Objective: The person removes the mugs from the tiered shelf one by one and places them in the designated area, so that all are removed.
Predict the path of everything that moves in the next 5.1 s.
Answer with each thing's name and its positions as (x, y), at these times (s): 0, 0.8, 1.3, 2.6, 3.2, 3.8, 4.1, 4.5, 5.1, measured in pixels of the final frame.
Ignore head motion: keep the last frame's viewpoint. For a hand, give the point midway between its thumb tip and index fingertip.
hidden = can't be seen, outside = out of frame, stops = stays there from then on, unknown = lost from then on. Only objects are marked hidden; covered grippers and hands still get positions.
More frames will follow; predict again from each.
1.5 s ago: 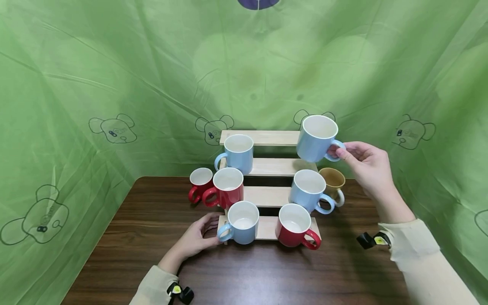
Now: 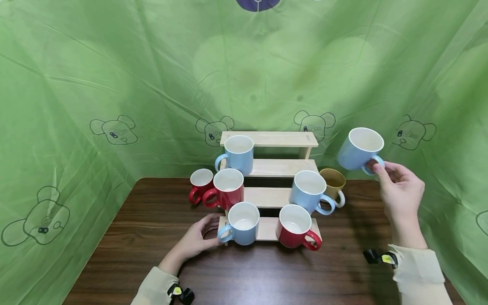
light blue mug: (360, 149) (370, 167) (374, 174) (359, 185) stops
right hand: (378, 163) (385, 182) (387, 187) (374, 197) (370, 198) (370, 199) (368, 199) (376, 191) (344, 201)

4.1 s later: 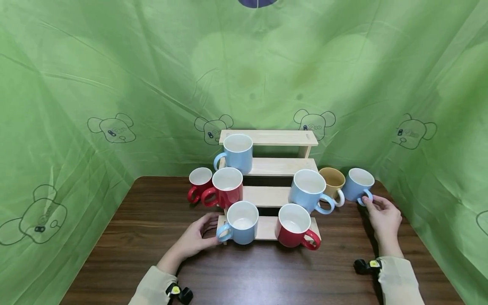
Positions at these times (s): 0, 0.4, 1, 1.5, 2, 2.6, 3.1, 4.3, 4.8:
left hand: (220, 229) (220, 229) (221, 229) (220, 228) (220, 229) (220, 228) (220, 228) (201, 169) (213, 157)
right hand: (368, 198) (376, 190) (343, 200) (321, 220) (312, 229) stops

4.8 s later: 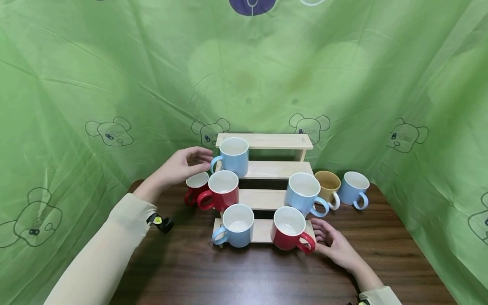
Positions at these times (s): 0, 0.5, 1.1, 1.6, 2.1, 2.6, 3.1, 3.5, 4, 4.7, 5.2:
light blue mug: (234, 158) (234, 158) (235, 157) (235, 157) (236, 157) (235, 150) (222, 138) (209, 140) (190, 141) (168, 154) (165, 167)
left hand: (209, 160) (216, 163) (217, 164) (215, 163) (215, 162) (214, 156) (201, 147) (187, 149) (167, 153) (150, 169) (150, 180)

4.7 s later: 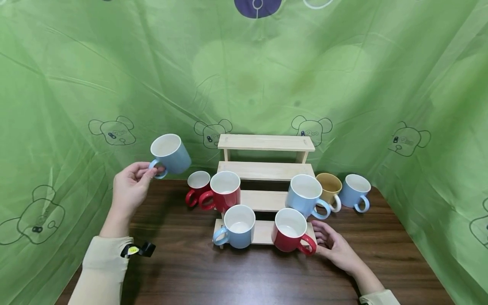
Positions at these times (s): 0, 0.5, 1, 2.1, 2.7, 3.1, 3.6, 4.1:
light blue mug: (171, 154) (167, 166) (168, 172) (172, 182) stops
left hand: (153, 168) (153, 180) (155, 187) (159, 195) (160, 196) stops

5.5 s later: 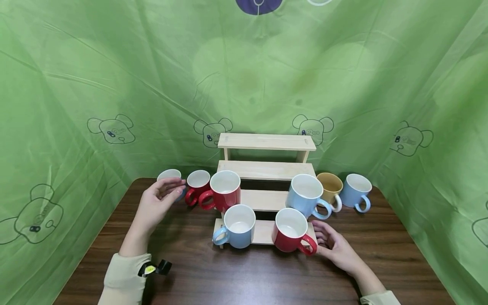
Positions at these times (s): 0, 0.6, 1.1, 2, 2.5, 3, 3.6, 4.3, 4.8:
red mug: (226, 191) (226, 191) (226, 191) (226, 190) (226, 190) (226, 190) (226, 189) (220, 184) (214, 178)
left hand: (178, 187) (201, 195) (205, 200) (206, 201) (206, 201) (206, 200) (204, 198) (198, 194) (192, 190)

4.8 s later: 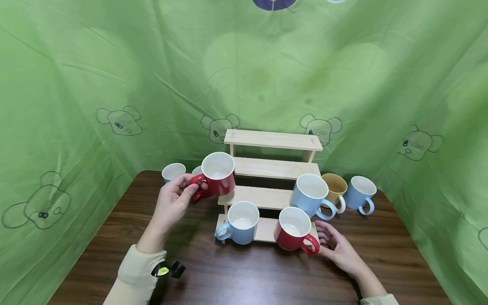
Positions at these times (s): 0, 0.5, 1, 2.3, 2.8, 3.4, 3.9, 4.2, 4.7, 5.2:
red mug: (219, 174) (211, 172) (199, 178) (195, 206) (194, 207) stops
left hand: (197, 185) (187, 185) (176, 194) (175, 220) (174, 221) (176, 223) (175, 224) (174, 223) (174, 223) (170, 221)

